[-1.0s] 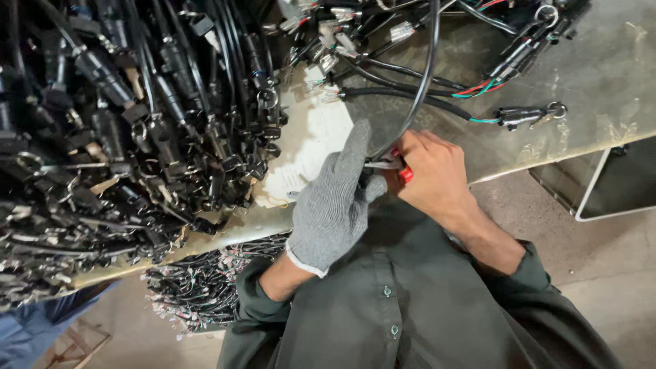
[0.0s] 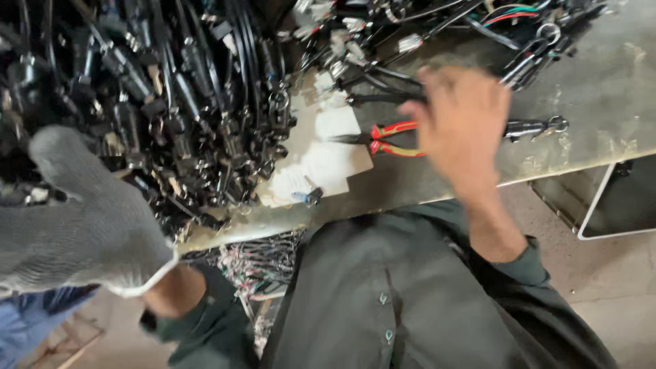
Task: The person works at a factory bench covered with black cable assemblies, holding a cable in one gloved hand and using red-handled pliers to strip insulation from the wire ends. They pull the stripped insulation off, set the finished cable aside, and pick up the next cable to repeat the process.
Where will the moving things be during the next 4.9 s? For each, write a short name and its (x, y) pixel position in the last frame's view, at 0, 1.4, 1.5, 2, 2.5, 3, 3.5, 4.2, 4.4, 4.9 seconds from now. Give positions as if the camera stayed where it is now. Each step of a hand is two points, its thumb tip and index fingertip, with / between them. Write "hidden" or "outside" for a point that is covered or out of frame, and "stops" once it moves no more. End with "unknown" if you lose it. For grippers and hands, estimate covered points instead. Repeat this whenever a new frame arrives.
black ignition switch cable: hidden (350, 188) (354, 179) (485, 220) (367, 134) (333, 161) (319, 155) (337, 124) (335, 188) (346, 89)
left hand: (82, 189)/outside (318, 161)/(322, 140) (318, 162)/(326, 145) (460, 263)/(468, 229) (353, 163)/(377, 169) (382, 176)/(345, 105) (364, 167)/(374, 123) (381, 177)/(374, 173) (379, 214)/(382, 191) (379, 156)/(384, 127)
right hand: (399, 119)/(420, 84) (363, 201)/(372, 190) (355, 192)/(365, 184) outside/(581, 253) (404, 138)/(384, 108) (401, 169)/(391, 137) (387, 169)/(387, 139) (383, 163)/(378, 160) (380, 205)/(371, 190) (391, 155)/(395, 125)

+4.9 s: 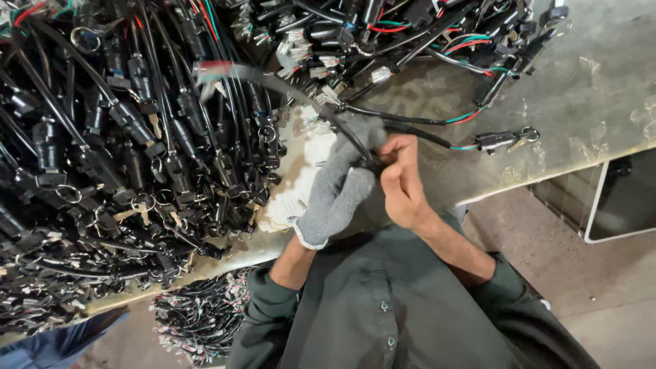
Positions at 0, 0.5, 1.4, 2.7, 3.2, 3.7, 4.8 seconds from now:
red-handled pliers: (371, 161) (370, 161) (377, 184) (387, 191) (389, 189) (385, 189) (392, 195)
black ignition switch cable: (330, 118) (338, 117) (375, 146) (387, 141) (403, 159) (389, 141) (397, 154)
left hand: (363, 177)/(366, 150) (335, 176)/(343, 167) (367, 216)/(335, 156) (354, 197)/(353, 163) (382, 229)/(371, 170) (366, 203)/(343, 157) (368, 211)/(350, 156)
right hand: (377, 174)/(379, 146) (369, 175)/(378, 152) (378, 184)/(378, 163) (385, 194)/(392, 180) (360, 182)/(376, 170) (388, 197)/(394, 178) (385, 196)/(391, 178)

